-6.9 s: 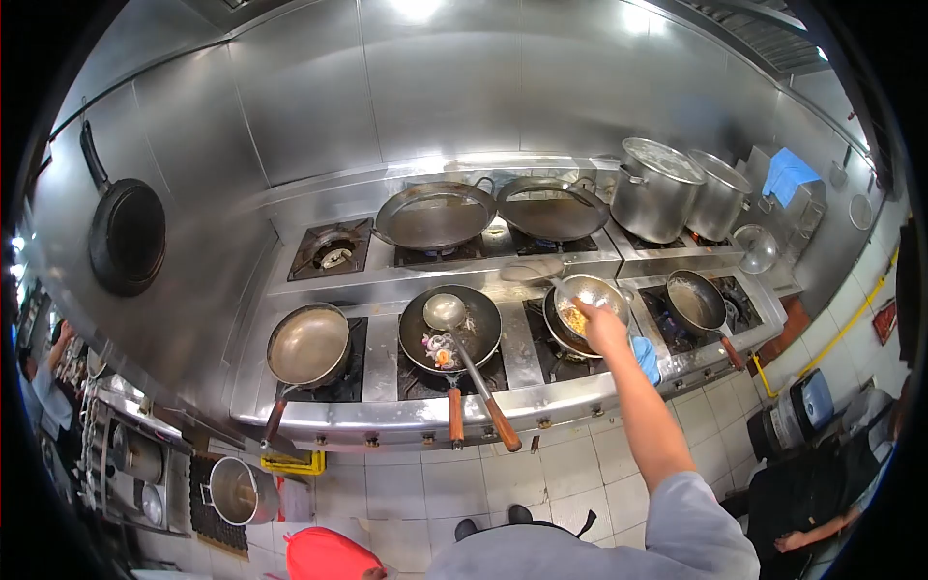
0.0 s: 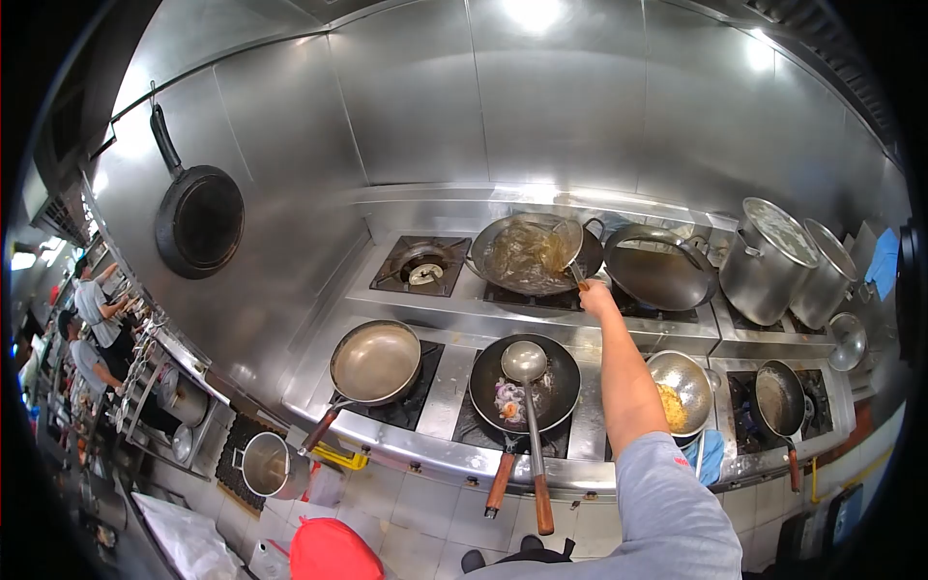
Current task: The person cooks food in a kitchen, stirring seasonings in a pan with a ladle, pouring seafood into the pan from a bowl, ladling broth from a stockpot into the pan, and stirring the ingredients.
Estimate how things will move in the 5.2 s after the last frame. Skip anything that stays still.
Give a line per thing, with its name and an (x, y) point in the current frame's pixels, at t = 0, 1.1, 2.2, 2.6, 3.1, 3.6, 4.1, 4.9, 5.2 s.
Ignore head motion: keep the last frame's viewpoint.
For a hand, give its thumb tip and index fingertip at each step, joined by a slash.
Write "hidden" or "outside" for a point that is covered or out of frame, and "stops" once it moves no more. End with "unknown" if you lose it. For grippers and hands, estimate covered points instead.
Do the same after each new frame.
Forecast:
steel ladle with wooden handle: (534, 432) (534, 432) (534, 432) (534, 432) (534, 432) (538, 437) (553, 442) (540, 455) (576, 433)
fine mesh strainer with wooden handle: hidden (528, 258) (672, 413) stops

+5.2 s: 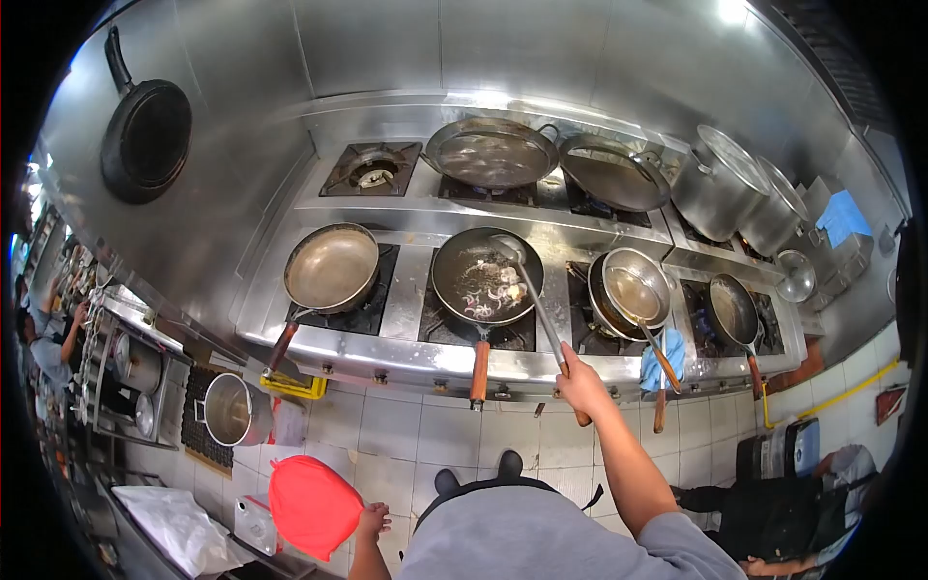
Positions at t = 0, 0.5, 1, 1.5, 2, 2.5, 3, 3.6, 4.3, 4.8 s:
steel ladle with wooden handle: (545, 322) (522, 346) (530, 345) (523, 331) (525, 321) (534, 334) (523, 345) (528, 345) (523, 328) (535, 327)
right hand: (562, 376)/(567, 342) (555, 400)/(550, 371) (563, 401)/(557, 374) (549, 388)/(552, 357) (536, 377)/(543, 348) (560, 391)/(560, 357) (559, 399)/(555, 366) (562, 401)/(559, 370) (538, 385)/(545, 353) (549, 382)/(555, 351)

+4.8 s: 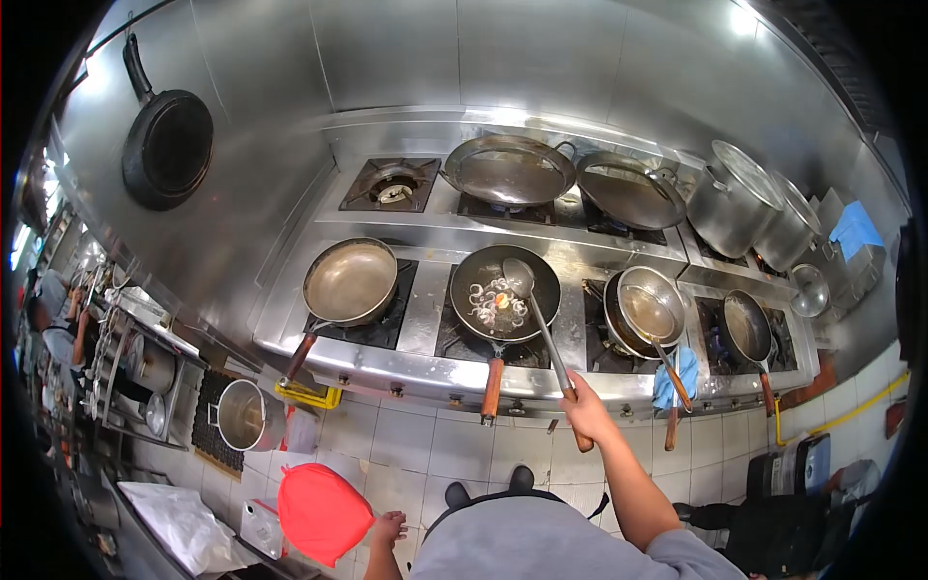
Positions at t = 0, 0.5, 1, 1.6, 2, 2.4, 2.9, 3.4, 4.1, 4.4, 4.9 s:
steel ladle with wooden handle: (550, 345) (526, 347) (574, 347) (573, 351) (569, 355) (572, 353) (541, 364) (543, 341) (562, 337) (537, 355) (571, 367)
right hand: (561, 400)/(569, 369) (546, 398)/(548, 367) (584, 404)/(593, 369) (587, 408)/(596, 377) (584, 412)/(591, 382) (585, 412)/(593, 381) (569, 422)/(568, 390) (559, 397)/(564, 367) (574, 393)/(581, 359) (567, 409)/(566, 374) (587, 421)/(591, 390)

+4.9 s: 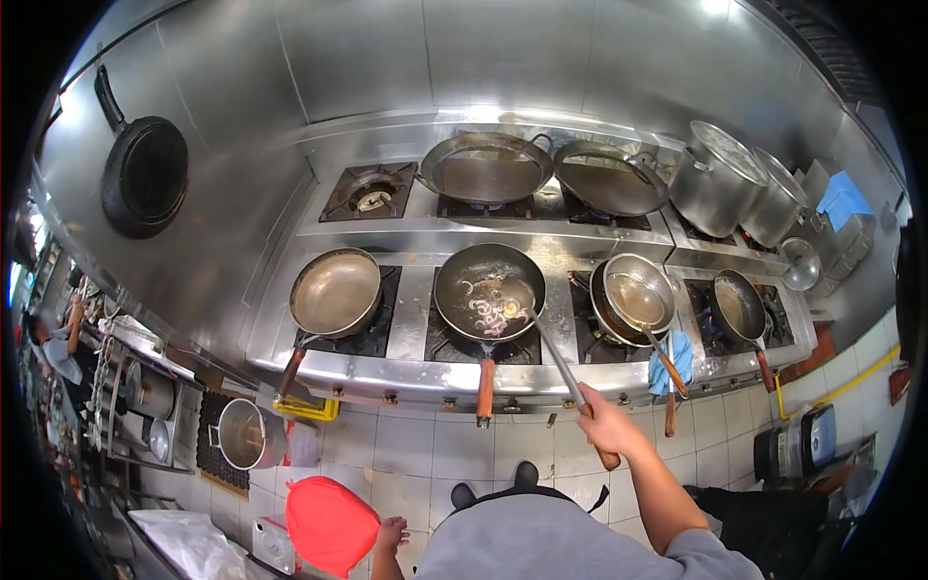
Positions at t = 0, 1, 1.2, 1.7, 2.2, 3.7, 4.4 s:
steel ladle with wooden handle: (560, 362) (539, 330) (541, 326) (537, 356) (532, 350) (528, 366) (529, 339)
right hand: (580, 415)/(582, 383) (553, 390)/(559, 357) (556, 381)/(563, 349) (572, 408)/(566, 376) (560, 404)/(560, 370) (556, 416)/(556, 388) (543, 396)/(547, 365)

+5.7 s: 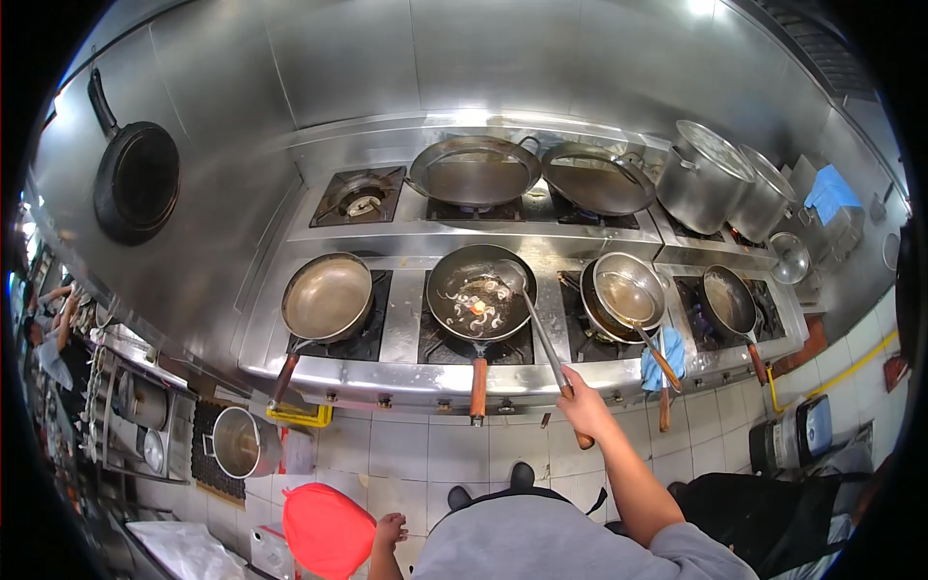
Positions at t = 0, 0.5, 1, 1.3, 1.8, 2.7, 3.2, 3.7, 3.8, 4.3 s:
steel ladle with wooden handle: (545, 344) (532, 356) (530, 358) (538, 371) (527, 347) (521, 341) (545, 348) (528, 358) (531, 358) (527, 378)
right hand: (560, 396)/(566, 364) (559, 408)/(556, 375) (554, 416)/(558, 383) (551, 425)/(559, 393) (534, 399)/(544, 366) (541, 393)/(545, 360) (560, 402)/(564, 365) (559, 415)/(558, 383) (558, 416)/(557, 384) (565, 436)/(562, 403)

